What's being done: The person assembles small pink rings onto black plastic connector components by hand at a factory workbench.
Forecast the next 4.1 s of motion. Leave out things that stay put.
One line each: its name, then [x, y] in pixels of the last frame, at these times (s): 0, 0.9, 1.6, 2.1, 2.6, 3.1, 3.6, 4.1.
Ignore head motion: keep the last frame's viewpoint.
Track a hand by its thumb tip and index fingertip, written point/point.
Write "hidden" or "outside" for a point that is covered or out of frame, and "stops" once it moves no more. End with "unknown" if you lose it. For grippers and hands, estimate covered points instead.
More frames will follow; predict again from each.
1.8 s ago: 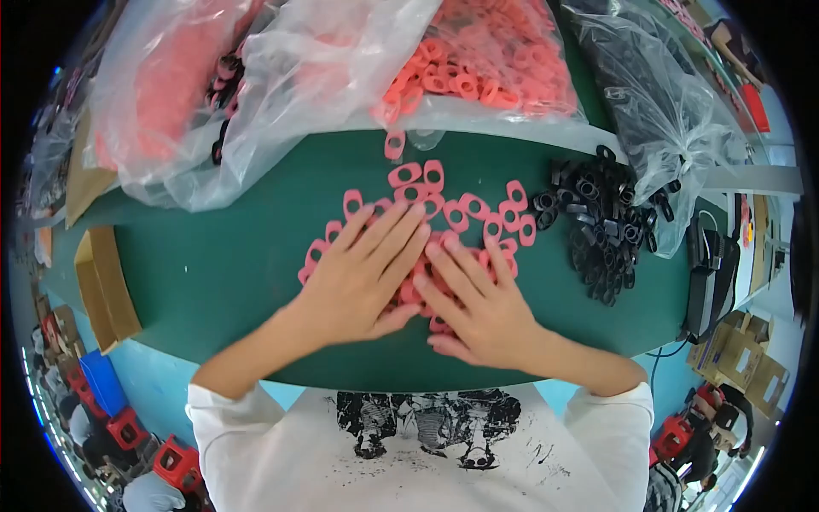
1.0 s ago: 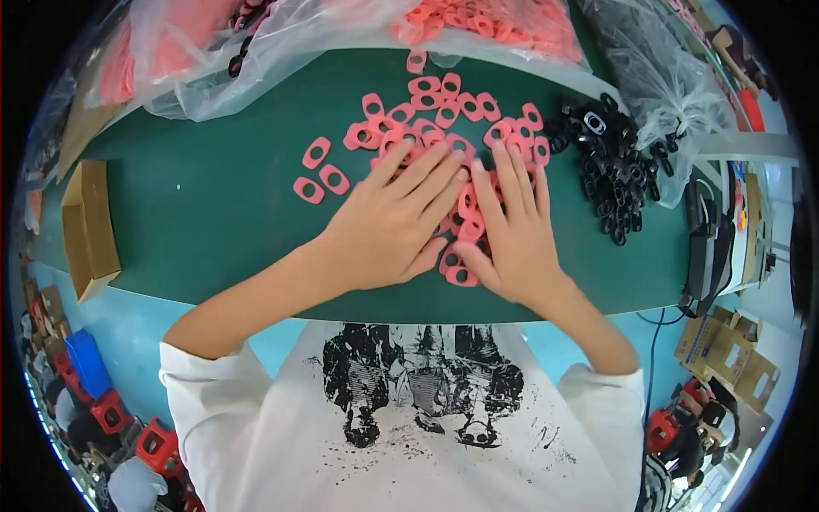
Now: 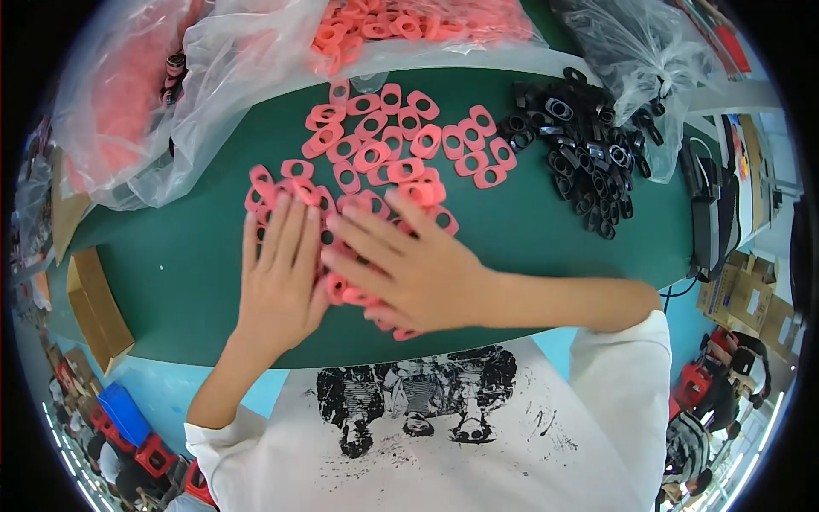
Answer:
pile of pink rings: [377, 192] [383, 212] [380, 205] [379, 208] [380, 200] [380, 204] [379, 201] [377, 193]
left hand: [321, 275]/[312, 207] [329, 296]/[323, 222] [326, 304]/[338, 246] [345, 309]/[337, 241] [384, 314]/[405, 280] [385, 310]/[381, 305] [399, 316]/[400, 299] [408, 295]/[406, 275]
right hand: [370, 319]/[331, 253] [470, 316]/[465, 294] [475, 249]/[468, 234] [509, 264]/[505, 237] [455, 300]/[436, 290] [463, 270]/[449, 257] [462, 266]/[447, 254] [450, 273]/[440, 266]

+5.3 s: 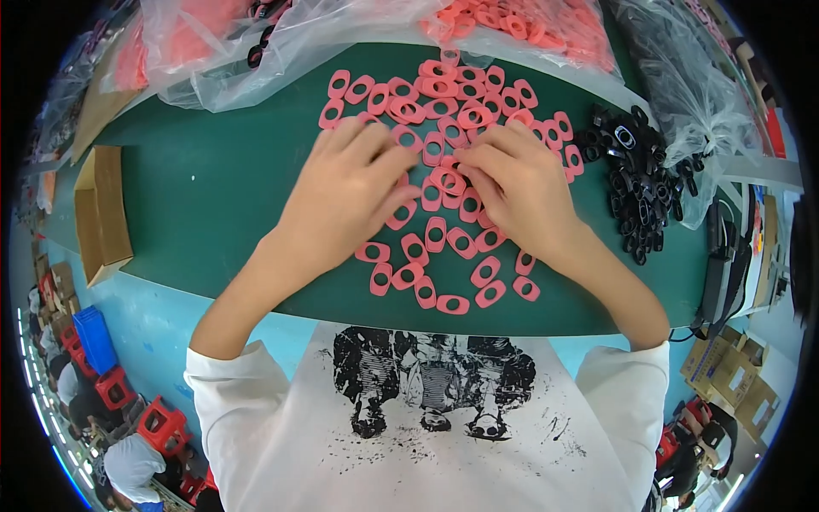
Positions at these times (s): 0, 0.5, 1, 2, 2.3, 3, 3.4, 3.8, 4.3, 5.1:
left hand: [404, 194]/[404, 169] [400, 182]/[399, 159] [421, 137]/[433, 92] [366, 143]/[376, 90] [404, 116]/[414, 57] [440, 140]/[460, 74] [405, 166]/[432, 99] [444, 182]/[476, 124] [395, 206]/[424, 133] [465, 247]/[509, 179]
right hand: [469, 171]/[462, 158] [474, 184]/[465, 149] [451, 190]/[467, 95] [452, 234]/[471, 130] unknown

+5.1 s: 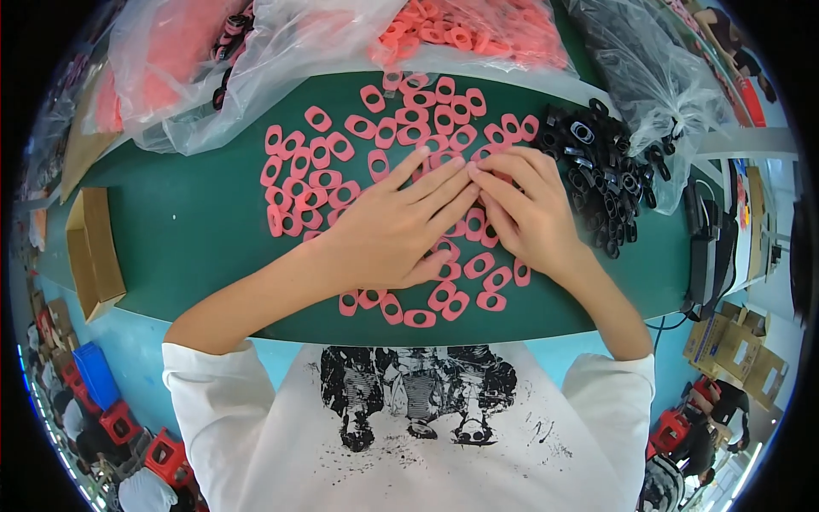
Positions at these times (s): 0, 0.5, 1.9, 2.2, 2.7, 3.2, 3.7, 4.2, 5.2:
pile of pink rings: [397, 192] [397, 192] [421, 186] [412, 187] stops
black plastic connector: hidden hidden [591, 267] [566, 273] [552, 279] [546, 266] [534, 282] stops
black plastic connector: hidden hidden hidden hidden hidden hidden [579, 208] [532, 229] [544, 214]
left hand: [432, 260]/[467, 190] [414, 238]/[450, 168] [416, 313]/[441, 246] [402, 296]/[447, 248] [529, 198]/[562, 192] [555, 204]/[562, 198] [497, 226]/[532, 212] [492, 221]/[526, 204] [503, 240]/[503, 225]
right hand: [487, 200]/[477, 177] [476, 200]/[470, 187] [579, 282]/[597, 278] [551, 283]/[556, 266] [518, 267]/[526, 259] [511, 268]/[525, 257] [574, 223]/[586, 210] [556, 241]/[553, 220] [556, 236]/[559, 212]

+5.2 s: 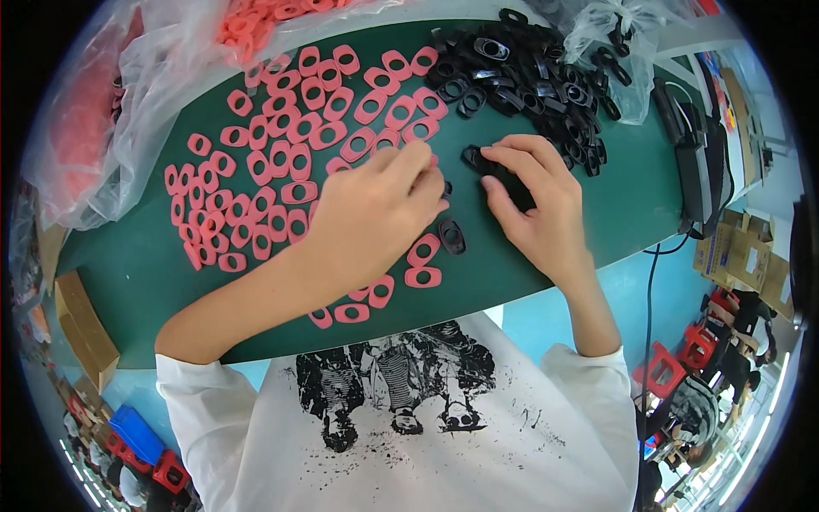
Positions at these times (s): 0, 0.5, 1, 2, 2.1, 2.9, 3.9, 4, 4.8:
black plastic connector: [445, 188] hidden hidden [435, 220] stops
black plastic connector: [477, 159] [442, 149] [438, 155] [430, 168] [425, 169] [449, 168] stops
black plastic connector: hidden hidden hidden hidden hidden [366, 139] [361, 112] [348, 95] hidden
black plastic connector: hidden hidden hidden [535, 148] [535, 148] [535, 148] [510, 157] [520, 153] [414, 134]
left hand: [430, 203]/[421, 187] [425, 234]/[433, 209] [422, 234]/[427, 216] [431, 128]/[436, 115] [440, 110]/[442, 99] [361, 152]/[371, 120] [343, 166]/[359, 138] [353, 162]/[366, 138] [356, 179]/[364, 156]
right hand: [497, 180]/[490, 153] [462, 166]/[453, 133] [486, 196]/[464, 155] [442, 186]/[437, 174] [444, 187]/[440, 175] [458, 189]/[456, 154] [511, 173]/[517, 153] [508, 177]/[519, 155] [466, 153]/[440, 136]

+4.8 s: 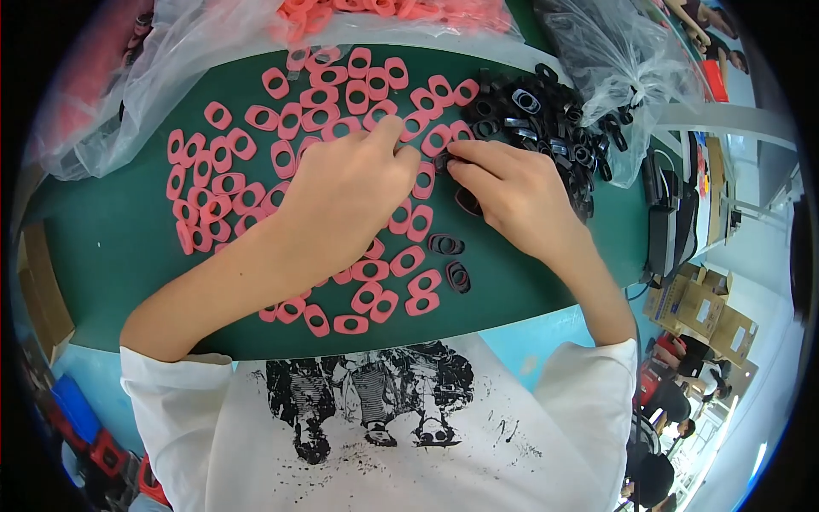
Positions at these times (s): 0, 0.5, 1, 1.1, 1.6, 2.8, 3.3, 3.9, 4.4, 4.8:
black plastic connector: [458, 276] [458, 276] [458, 276] [458, 276] hidden [153, 33] hidden hidden hidden hidden
black plastic connector: [445, 244] [445, 244] hidden hidden hidden [169, 15] hidden hidden hidden hidden
black plastic connector: [468, 202] [468, 202] [464, 189] [461, 188] [497, 230] outside hidden hidden hidden hidden
black plastic connector: [443, 160] [526, 158] [477, 190] [474, 190] [508, 234] outside hidden hidden hidden hidden
black plastic connector: hidden hidden hidden hidden hidden hidden hidden [553, 213] [555, 218] [520, 237]
pink oval ring: hidden hidden [459, 191] [456, 191] [492, 230] outside hidden hidden hidden hidden
pink oval ring: [443, 164] [520, 161] [512, 198] [510, 204] [502, 233] outside hidden hidden hidden hidden
left hand: [371, 188]/[387, 168] [427, 243]/[452, 217] [419, 258]/[442, 238] [419, 256]/[438, 237] [428, 301]/[459, 281] [201, 12]/outside [107, 62]/[108, 31] [394, 429]/[404, 422] [362, 379]/[370, 365] [401, 354]/[421, 341]
right hand: [478, 185]/[461, 166] [516, 193]/[515, 181] [471, 206]/[479, 195] [461, 206]/[470, 194] [496, 247]/[503, 237] outside [121, 44]/[126, 24] [550, 242]/[557, 214] [554, 242]/[551, 217] [596, 257]/[605, 241]

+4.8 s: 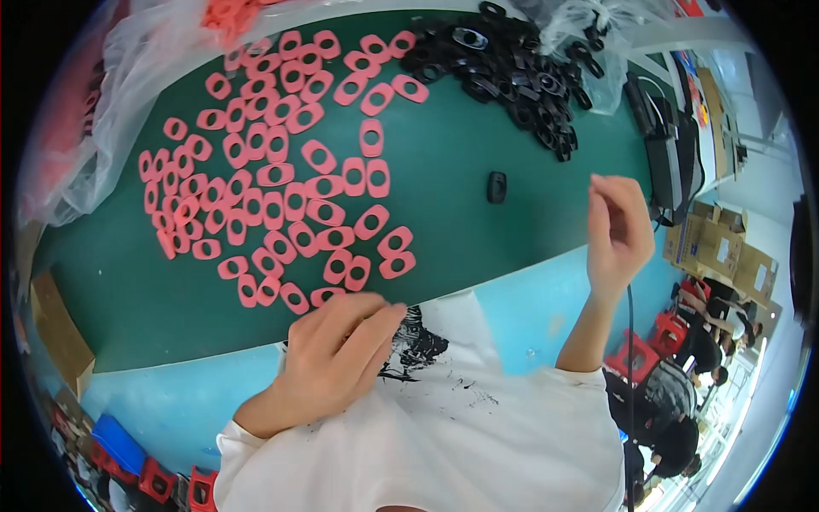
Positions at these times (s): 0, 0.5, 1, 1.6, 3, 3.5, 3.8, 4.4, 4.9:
black plastic connector: [496, 187] [458, 228] [405, 283] [404, 272] hidden hidden [404, 224] [393, 224] [377, 204]
black plastic connector: hidden [561, 169] [463, 219] [409, 233] [460, 188] [455, 190] [472, 217] [426, 224] [422, 233]
pink oval ring: [397, 265] [397, 265] [397, 265] [402, 263] hidden hidden [420, 225] [404, 223] [381, 222]
pink oval ring: [395, 242] [395, 242] [395, 242] [389, 246] [449, 194] [446, 195] [467, 221] [413, 224] [407, 233]
left hand: [383, 328]/[396, 311] [486, 204]/[489, 178] [383, 292]/[385, 280] [401, 284]/[391, 268] [414, 254]/[419, 228] [409, 249]/[415, 229] [414, 242]/[418, 209] [400, 248]/[409, 196] [377, 226]/[383, 182]
right hand: [586, 196]/[592, 176] [546, 164]/[562, 160] [469, 234]/[463, 206] [427, 238]/[416, 218] [484, 200]/[466, 193] [467, 201]/[457, 173] [462, 243]/[460, 196] [415, 243]/[417, 203] [411, 246]/[415, 210]

